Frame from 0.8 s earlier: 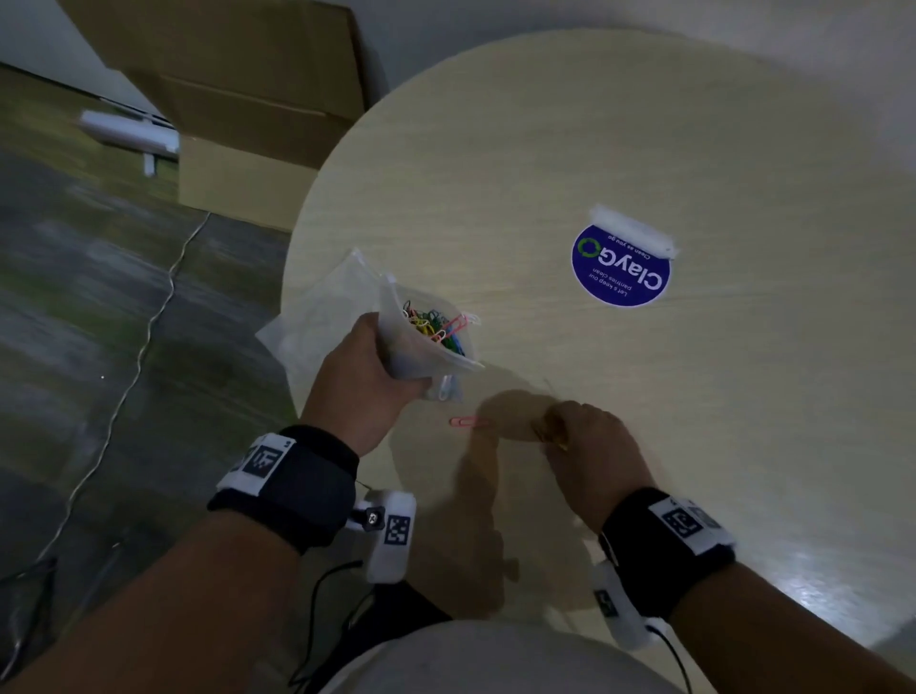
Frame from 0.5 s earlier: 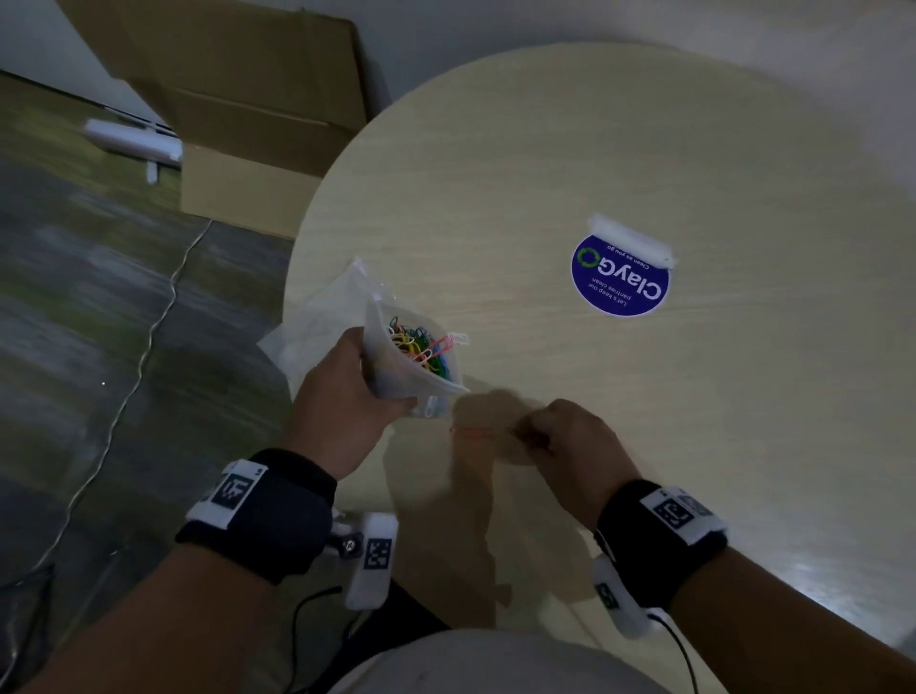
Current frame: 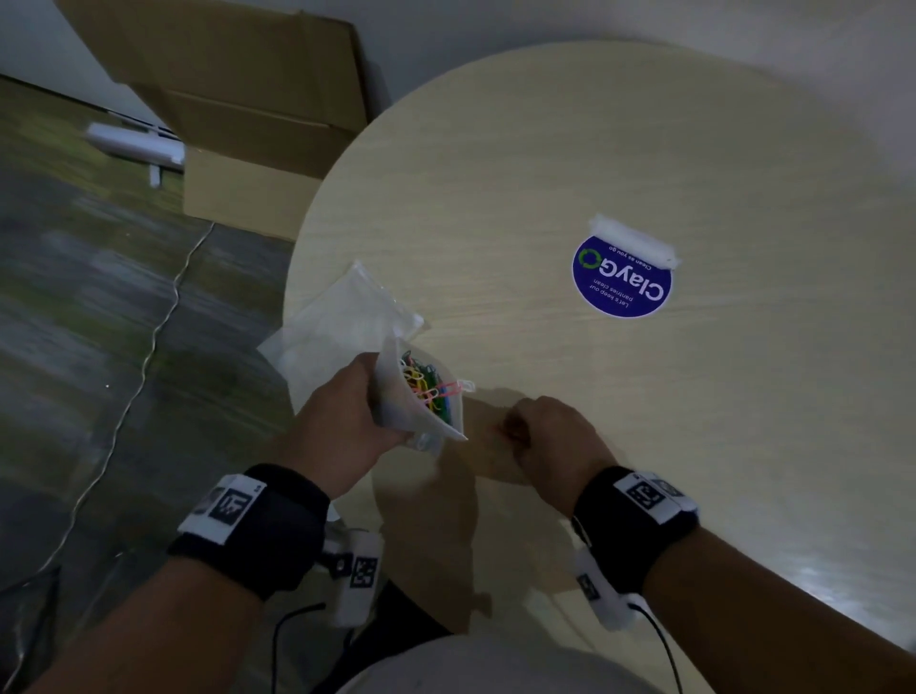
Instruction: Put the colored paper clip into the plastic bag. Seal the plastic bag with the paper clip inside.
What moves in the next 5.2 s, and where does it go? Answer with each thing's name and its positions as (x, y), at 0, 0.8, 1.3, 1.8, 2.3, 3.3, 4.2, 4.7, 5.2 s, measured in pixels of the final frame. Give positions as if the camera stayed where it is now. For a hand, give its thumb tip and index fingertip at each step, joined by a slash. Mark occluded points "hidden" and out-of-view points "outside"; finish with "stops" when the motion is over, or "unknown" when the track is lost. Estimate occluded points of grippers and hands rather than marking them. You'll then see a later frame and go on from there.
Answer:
clear plastic bag of colored paper clips: (419, 396) (462, 380) (461, 379) (472, 375) (514, 375) (518, 342) (520, 354) (525, 355) (633, 433)
left hand: (420, 431)/(399, 371) (461, 418)/(446, 359) (454, 415)/(441, 369) (482, 408)/(448, 369) (490, 344)/(505, 337) (489, 294)/(506, 304) (502, 300)/(509, 309) (494, 306)/(504, 313) (504, 338)/(510, 320)
right hand: (511, 437)/(504, 427) (523, 343)/(512, 329) (507, 373)/(498, 362) (517, 385)/(520, 373) (575, 378)/(566, 371) (598, 344)/(587, 333) (543, 334)/(540, 332) (571, 376)/(578, 364) (661, 392)/(670, 410)

